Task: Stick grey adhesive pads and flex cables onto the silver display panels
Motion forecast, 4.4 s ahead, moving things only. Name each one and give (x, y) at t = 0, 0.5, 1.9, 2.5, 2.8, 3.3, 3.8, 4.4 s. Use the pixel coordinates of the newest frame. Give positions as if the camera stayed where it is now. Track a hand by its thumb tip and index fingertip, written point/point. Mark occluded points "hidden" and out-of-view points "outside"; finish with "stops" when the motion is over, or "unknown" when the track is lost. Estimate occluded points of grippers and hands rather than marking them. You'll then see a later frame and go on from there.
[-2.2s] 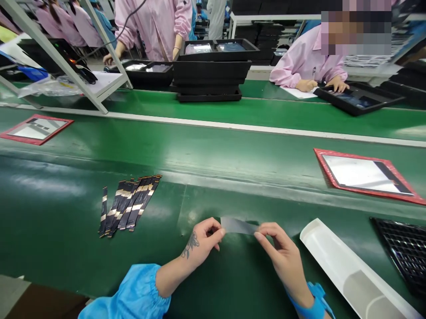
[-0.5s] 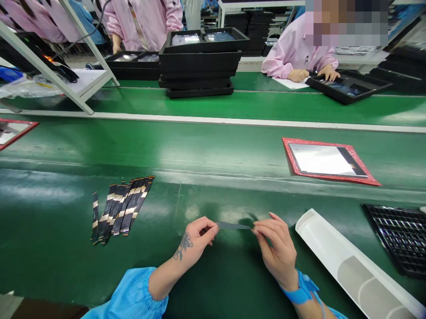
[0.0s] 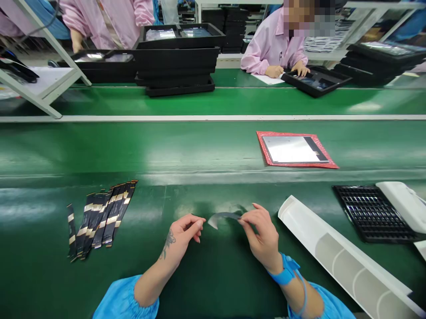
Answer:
grey adhesive pad: (224, 217) (229, 206) (234, 234) (245, 219) (266, 214) (285, 223) (255, 251) (225, 260)
silver display panel on red bubble wrap: (295, 149) (295, 149) (275, 146) (209, 167) (144, 205) (211, 273) (217, 236) (217, 221)
left hand: (204, 221)/(205, 226) (203, 218)/(204, 221) (244, 132)/(240, 135) (173, 161)/(168, 168) (93, 203)/(94, 198) (206, 198)/(193, 194) (210, 208)/(208, 206) (210, 260)/(202, 264)
right hand: (243, 218)/(240, 223) (247, 214)/(245, 219) (255, 234)/(249, 239) (267, 230)/(265, 234) (280, 223)/(282, 224) (299, 241)/(303, 243) (269, 268)/(270, 270) (244, 267)/(246, 273)

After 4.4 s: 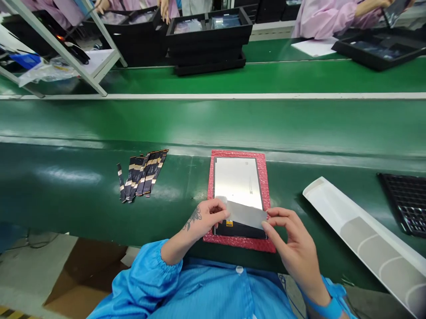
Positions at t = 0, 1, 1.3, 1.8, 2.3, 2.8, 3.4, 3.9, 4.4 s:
grey adhesive pad: (246, 215) (250, 225) stops
left hand: (233, 213)/(224, 217) (236, 227)/(233, 236) stops

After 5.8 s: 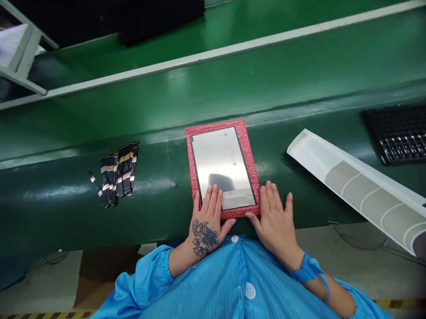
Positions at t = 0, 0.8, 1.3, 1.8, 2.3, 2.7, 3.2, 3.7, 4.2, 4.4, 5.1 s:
black flex cable: (97, 188) (97, 188) (96, 187) (103, 192) (94, 185) (53, 183) (239, 192) (240, 192) (243, 172) (234, 170) (222, 171)
left hand: (234, 219)/(221, 190) (122, 185)/(118, 176) (99, 185)/(95, 185) (101, 199)/(103, 196) (93, 202)/(95, 198) (71, 198)/(75, 200) (226, 222)/(233, 222) (227, 225)/(223, 233) (214, 210)/(217, 201) (212, 207)/(218, 199) (214, 204)/(218, 202)
right hand: (247, 210)/(265, 185) (213, 201)/(211, 174) (215, 201)/(209, 176) (214, 203)/(210, 176) (215, 200)/(212, 176) (232, 193)/(225, 177) (223, 207)/(221, 222) (229, 200)/(222, 212) (226, 189)/(227, 193) (221, 185)/(222, 189) (215, 189)/(216, 194)

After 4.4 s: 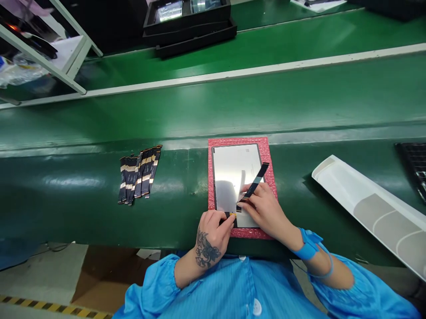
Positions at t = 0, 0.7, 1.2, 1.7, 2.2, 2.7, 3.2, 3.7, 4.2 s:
silver display panel on red bubble wrap: (240, 183) (240, 183) (240, 183) (240, 183) (240, 183) (240, 183) (240, 183) (240, 183) (231, 193)
black flex cable: (254, 186) (241, 185) (241, 184) (240, 187) (237, 187) (238, 188) (236, 188) (235, 187) (231, 192)
left hand: (229, 222)/(235, 215) (231, 219)/(235, 217) (227, 222)/(234, 216) (227, 225)/(235, 221) (227, 225)/(235, 221) (226, 225)/(235, 221) (226, 228)/(233, 217) (225, 229)/(232, 216) (225, 204)/(221, 197)
right hand: (240, 200)/(240, 204) (233, 203)/(234, 208) (234, 203)/(234, 209) (232, 204)/(233, 209) (231, 205)/(233, 209) (231, 205)/(233, 210) (231, 206)/(234, 210) (265, 179)/(278, 156) (250, 224)/(248, 200)

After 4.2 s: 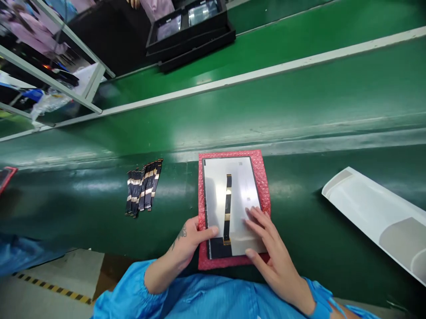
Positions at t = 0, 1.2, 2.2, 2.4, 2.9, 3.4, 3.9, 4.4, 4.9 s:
grey adhesive pad: (247, 245) (162, 129) stops
silver display panel on red bubble wrap: (233, 206) (180, 123) stops
black flex cable: (228, 208) (180, 119) stops
white backing sheet of grey pads: (386, 226) (386, 226) outside (349, 219) (227, 204) (226, 205) (223, 206) (222, 204) (224, 207)
left hand: (217, 225)/(217, 214) (265, 228)/(282, 221) (290, 247)/(306, 234) (283, 247)/(287, 199) (224, 195)/(229, 185) (226, 197)/(230, 189) (232, 194)/(227, 188) (232, 194)/(225, 185) (232, 193)/(228, 187)
right hand: (246, 247)/(243, 221) (298, 237)/(290, 227) outside (389, 207)/(371, 204) (232, 199)/(238, 201) (228, 200)/(238, 203) (232, 201)/(234, 199) (234, 200)/(236, 197) (235, 196)/(236, 197)

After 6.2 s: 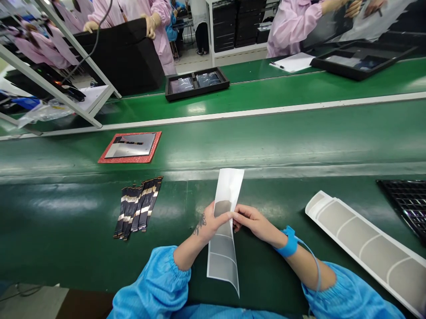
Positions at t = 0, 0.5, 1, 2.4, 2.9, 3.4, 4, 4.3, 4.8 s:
white backing sheet of grey pads: (224, 229) (224, 227) (225, 224) (229, 207) stops
left hand: (234, 212)/(229, 207) (230, 210)/(227, 203) (230, 210)/(226, 202) (227, 210)/(219, 205) (234, 215)/(231, 211) (236, 219)/(228, 221) stops
right hand: (232, 214)/(234, 223) (235, 208)/(237, 217) (236, 206)/(237, 217) (240, 206)/(241, 215) (236, 211)/(240, 221) (232, 214)/(235, 224) (232, 214)/(236, 224) stops

